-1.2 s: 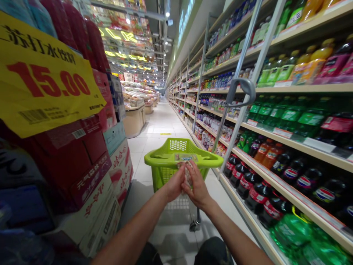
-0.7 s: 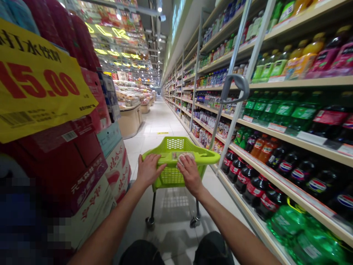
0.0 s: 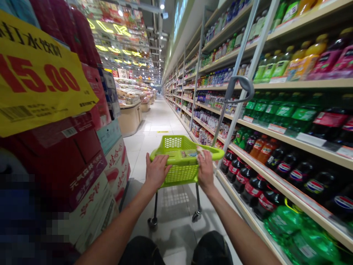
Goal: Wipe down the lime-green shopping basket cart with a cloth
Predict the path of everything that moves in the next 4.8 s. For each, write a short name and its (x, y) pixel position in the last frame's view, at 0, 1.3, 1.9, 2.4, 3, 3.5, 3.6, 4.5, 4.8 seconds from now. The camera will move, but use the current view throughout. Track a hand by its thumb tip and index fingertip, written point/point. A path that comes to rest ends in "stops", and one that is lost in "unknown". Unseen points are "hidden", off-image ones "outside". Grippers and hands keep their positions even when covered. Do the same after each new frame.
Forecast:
lime-green shopping basket cart: (178, 161) (172, 169) (174, 174) (176, 171) (175, 172) (176, 171) (177, 171) (181, 173) (180, 172)
white patterned cloth: (202, 152) (211, 154) (201, 167) (227, 159) (219, 164) (201, 179) (199, 188) (155, 191) (147, 198)
left hand: (170, 164)/(170, 157) (189, 181)/(187, 167) (176, 188)/(179, 172) (180, 188)/(181, 171) (177, 189)/(179, 171) (166, 191)/(168, 173) (163, 190)/(164, 172) (130, 195)/(135, 178) (126, 195)/(131, 176)
right hand: (200, 165)/(196, 155) (219, 162)/(212, 155) (208, 177)/(200, 170) (222, 170)/(217, 162) (219, 180)/(215, 170) (204, 188)/(197, 180) (201, 193)/(194, 185) (153, 201)/(146, 196) (143, 203)/(139, 200)

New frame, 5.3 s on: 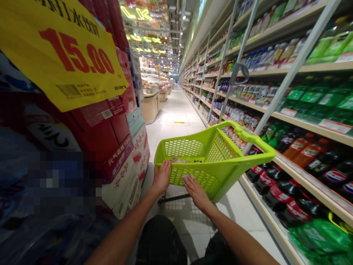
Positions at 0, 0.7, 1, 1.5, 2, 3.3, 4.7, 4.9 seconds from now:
white patterned cloth: (187, 178) (207, 182) (211, 173) (233, 152) (261, 152) (218, 153) (204, 156) (209, 156)
left hand: (165, 175)/(171, 162) (181, 177)/(187, 164) (188, 175)/(194, 160) (185, 176)/(193, 162) (187, 176)/(193, 161) (179, 176)/(182, 160) (166, 179)/(168, 164) (169, 179)/(171, 165)
right hand: (188, 185)/(181, 180) (208, 186)/(201, 179) (214, 184)/(206, 177) (234, 161)/(227, 154) (260, 163)/(257, 152) (220, 163)/(213, 156) (205, 167)/(198, 160) (216, 165)/(209, 157)

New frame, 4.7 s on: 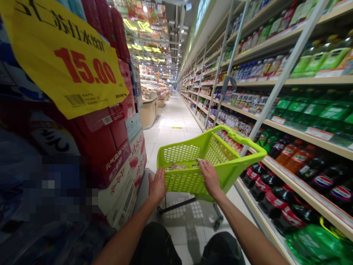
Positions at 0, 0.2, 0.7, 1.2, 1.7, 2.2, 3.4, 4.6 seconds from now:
lime-green shopping basket cart: (200, 163) (201, 163) (206, 162) (207, 168) (208, 167) (207, 166) (202, 163) (204, 165)
white patterned cloth: (201, 162) (205, 162) (201, 170) (219, 185) (206, 179) (199, 179) (220, 184) (224, 176)
left hand: (162, 185)/(165, 170) (166, 185)/(169, 171) (181, 194)/(186, 179) (180, 189)/(186, 175) (184, 189)/(192, 177) (181, 189)/(191, 175) (187, 191)/(196, 178) (181, 190)/(189, 176)
right hand: (201, 172)/(194, 165) (212, 170)/(205, 163) (207, 182)/(199, 174) (214, 195)/(208, 184) (206, 191)/(201, 180) (199, 196)/(193, 188) (218, 200)/(214, 189) (220, 187)/(216, 178)

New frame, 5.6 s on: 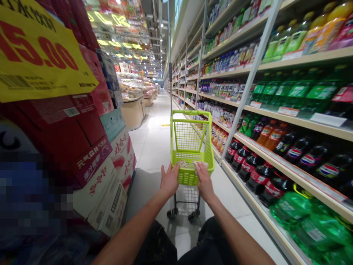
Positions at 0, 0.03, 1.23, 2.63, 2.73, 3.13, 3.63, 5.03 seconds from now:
white patterned cloth: (199, 165) (193, 166) (177, 166) (176, 165) (188, 169) (176, 167) (199, 172) (171, 147)
left hand: (175, 176)/(180, 165) (178, 175)/(182, 164) (171, 170)/(177, 167) (177, 172)/(181, 168) (185, 175)/(189, 171) (172, 171)/(176, 169) (197, 177)/(202, 174) (173, 151)/(178, 149)
right hand: (202, 174)/(197, 164) (200, 174)/(196, 163) (202, 177)/(200, 164) (201, 175)/(202, 164) (199, 175)/(201, 164) (201, 176)/(200, 166) (209, 171)/(205, 169) (216, 178)/(211, 173)

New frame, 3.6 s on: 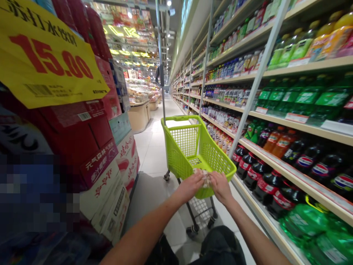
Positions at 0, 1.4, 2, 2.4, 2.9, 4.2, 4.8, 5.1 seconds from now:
lime-green shopping basket cart: (194, 155) (192, 161) (197, 164) (197, 164) (194, 163) stops
white patterned cloth: (203, 177) (175, 151) (182, 154) (173, 149) (181, 155) (151, 148) (159, 188) (167, 175)
left hand: (201, 183)/(206, 180) (177, 156)/(182, 153) (179, 156)/(185, 153) (175, 153)/(178, 151) (182, 159)/(185, 156) (142, 157)/(152, 145) (142, 162)/(149, 148) (165, 176)/(165, 174)
right hand: (213, 177)/(209, 175) (221, 185)/(216, 179) (224, 177)/(221, 175) (217, 174)/(215, 171) (217, 175)/(214, 170) (154, 148)/(146, 145) (163, 186)/(160, 183) (171, 172)/(171, 164)

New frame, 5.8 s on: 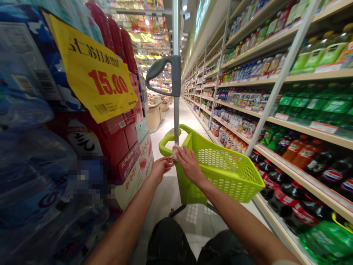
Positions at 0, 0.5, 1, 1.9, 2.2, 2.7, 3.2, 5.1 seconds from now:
white patterned cloth: (176, 152) (190, 160) (205, 177) (229, 194) (239, 183) (250, 196) (237, 191) (213, 162)
left hand: (170, 167)/(172, 161) (178, 166)/(184, 157) (188, 171)/(193, 160) (211, 180)/(216, 169) (219, 183)/(223, 173) (218, 185)/(225, 174) (213, 183)/(220, 173) unknown
right hand: (182, 165)/(175, 158) (195, 177)/(188, 171) (209, 184)/(202, 179) (235, 196)/(227, 187) (243, 195)/(237, 183) (253, 203)/(250, 190) (241, 199)/(234, 186) (215, 173)/(209, 165)

